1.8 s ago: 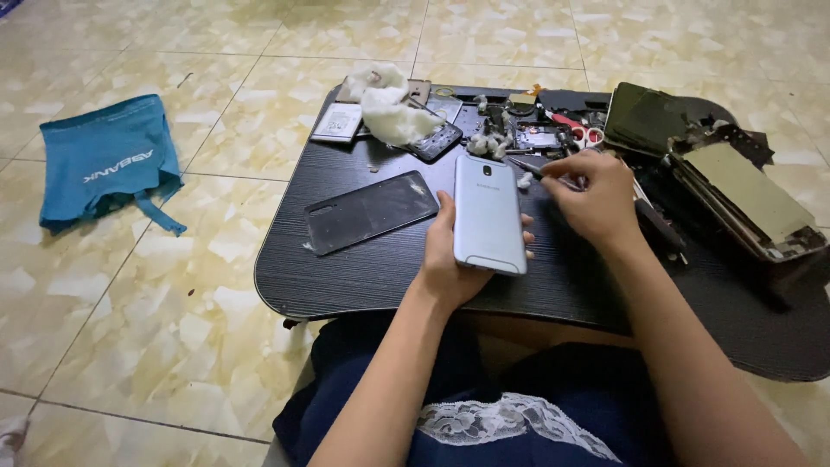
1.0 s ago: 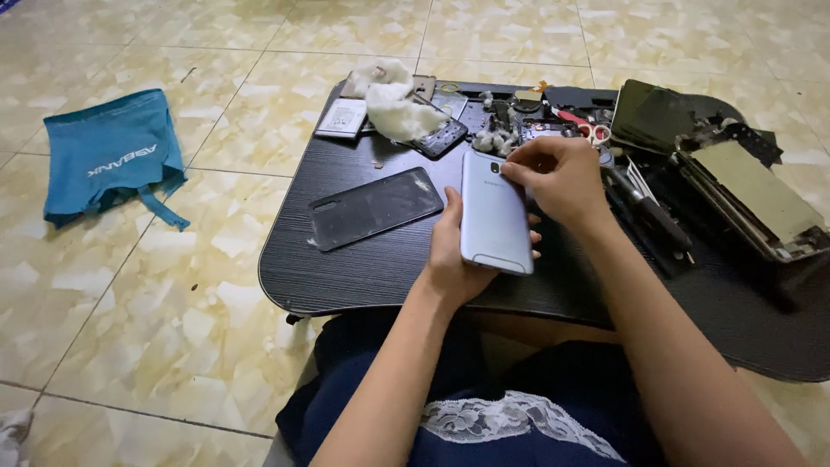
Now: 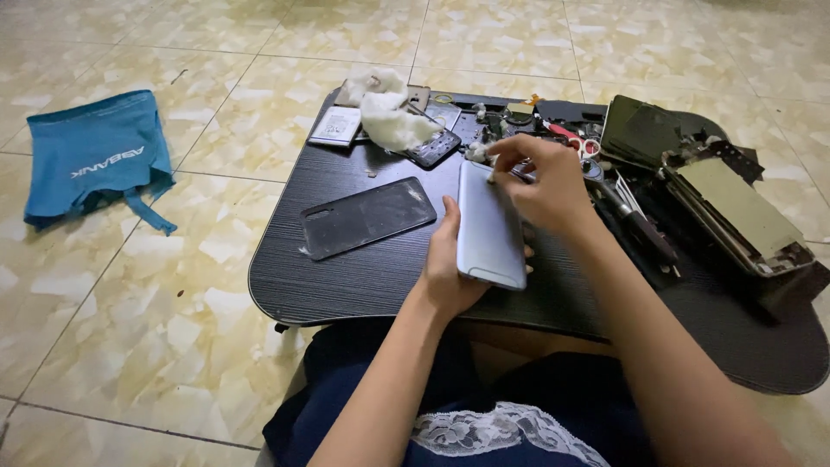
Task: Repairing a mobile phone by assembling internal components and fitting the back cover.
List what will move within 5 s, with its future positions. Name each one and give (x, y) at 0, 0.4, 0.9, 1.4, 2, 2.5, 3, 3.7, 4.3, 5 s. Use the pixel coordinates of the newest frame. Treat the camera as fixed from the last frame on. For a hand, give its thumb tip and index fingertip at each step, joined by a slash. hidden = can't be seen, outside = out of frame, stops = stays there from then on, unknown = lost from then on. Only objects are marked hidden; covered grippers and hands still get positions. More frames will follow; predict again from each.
light blue Samsung phone body: (490, 224) (493, 225) (496, 224) (496, 222) (493, 223) (499, 225) (474, 215) (463, 209) (471, 210) (461, 207)
small white cotton wad: (492, 178) (495, 172) (502, 160) (510, 168) (516, 188) (525, 192) (505, 268) (498, 265) (493, 245) (485, 245)
left hand: (432, 190)/(498, 198) (437, 192)/(502, 197) (445, 190)/(509, 198) (442, 189)/(511, 196) (439, 191)/(508, 199) (443, 189)/(515, 197) (414, 191)/(496, 195) (407, 193)/(481, 193) (414, 191)/(491, 194) (417, 197)/(472, 178)
right hand: (499, 181)/(488, 154) (504, 173)/(497, 148) (510, 164)/(503, 147) (516, 171)/(512, 157) (522, 192)/(518, 179) (531, 198)/(528, 184) (513, 277)/(509, 263) (502, 272)/(500, 261) (498, 248)/(493, 243) (484, 300)/(491, 232)

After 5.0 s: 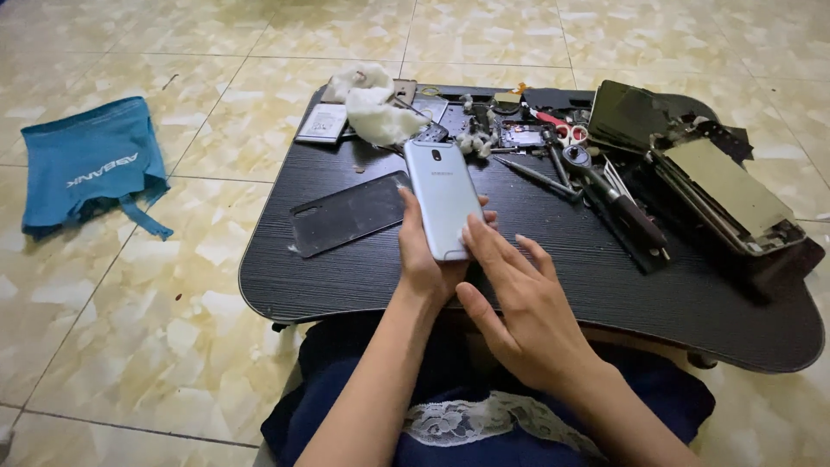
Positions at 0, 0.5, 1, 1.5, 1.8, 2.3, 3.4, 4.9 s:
light blue Samsung phone body: (445, 200) (453, 204) (453, 202) (456, 204) (452, 201) (457, 214) (468, 207) (434, 183)
small white cotton wad: (463, 236) hidden hidden hidden hidden hidden (459, 185) (431, 200)
left hand: (399, 191)/(455, 170) (412, 194)/(461, 176) (406, 194)/(455, 175) (388, 186)/(459, 176) (396, 190)/(457, 177) (406, 192)/(466, 179) (382, 188)/(472, 199) (364, 172)/(446, 191)
right hand: (464, 291)/(471, 223) (455, 228)/(449, 189) (462, 247)/(444, 219) (448, 180)/(432, 156) (443, 229)/(421, 196) (430, 180)/(421, 153) (480, 226)/(454, 193) (437, 203)/(438, 205)

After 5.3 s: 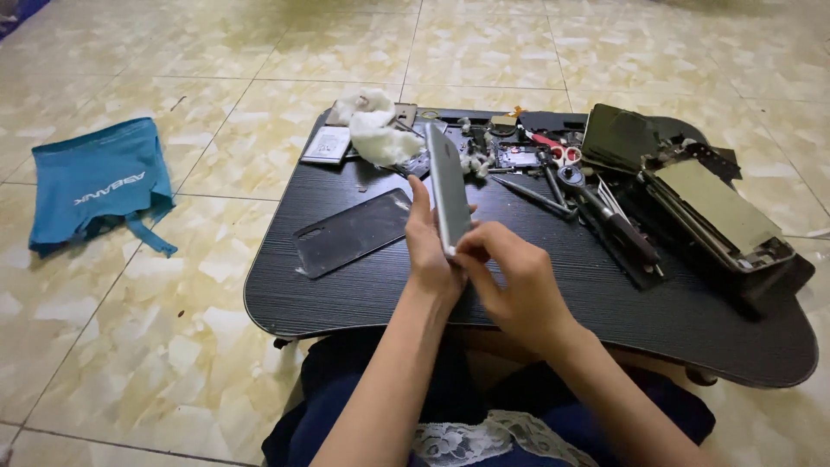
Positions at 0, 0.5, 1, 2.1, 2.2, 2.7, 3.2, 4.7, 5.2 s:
light blue Samsung phone body: (449, 189) (473, 215) (461, 207) (457, 229) (454, 228) (433, 212) (490, 208) (486, 247) (486, 247)
black phone back cover: (357, 232) (357, 232) (357, 232) (357, 232) (357, 232) (357, 232) (357, 232) (374, 220) (409, 223)
small white cotton wad: (451, 252) (491, 205) (473, 240) (489, 165) (483, 178) (478, 240) (571, 219) (578, 222) (581, 224)
left hand: (404, 171)/(464, 196) (429, 200)/(482, 207) (409, 180)/(470, 195) (464, 209)/(460, 224) (453, 211)/(452, 219) (424, 199)/(419, 199) (523, 226)/(514, 176) (390, 247)/(363, 184) (401, 213)/(391, 185)
right hand: (456, 254)/(455, 254) (495, 207)/(497, 211) (480, 246)/(479, 249) (495, 170)/(496, 167) (487, 185)/(487, 182) (487, 243)/(481, 245) (575, 221)/(574, 225) (580, 226)/(582, 226) (585, 228)/(587, 227)

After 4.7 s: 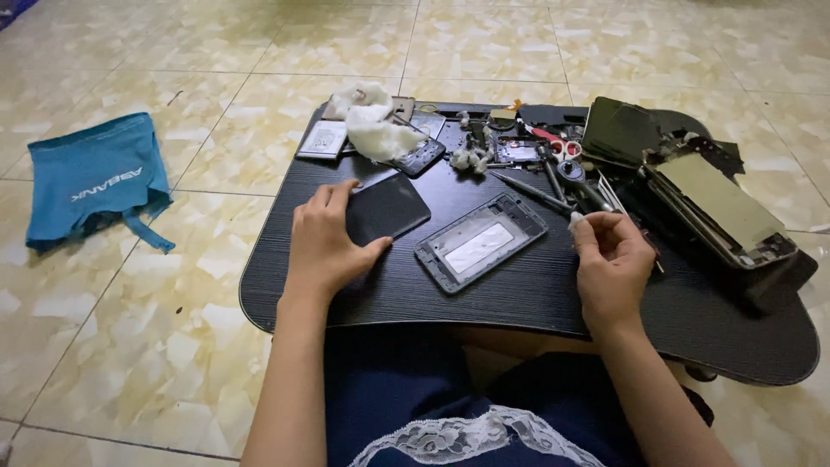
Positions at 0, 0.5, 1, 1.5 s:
black phone back cover: (368, 218) (404, 220) (391, 174) (428, 181)
left hand: (385, 245)/(358, 181) (397, 210)/(386, 182) (381, 169)/(389, 162) (401, 176)/(410, 157)

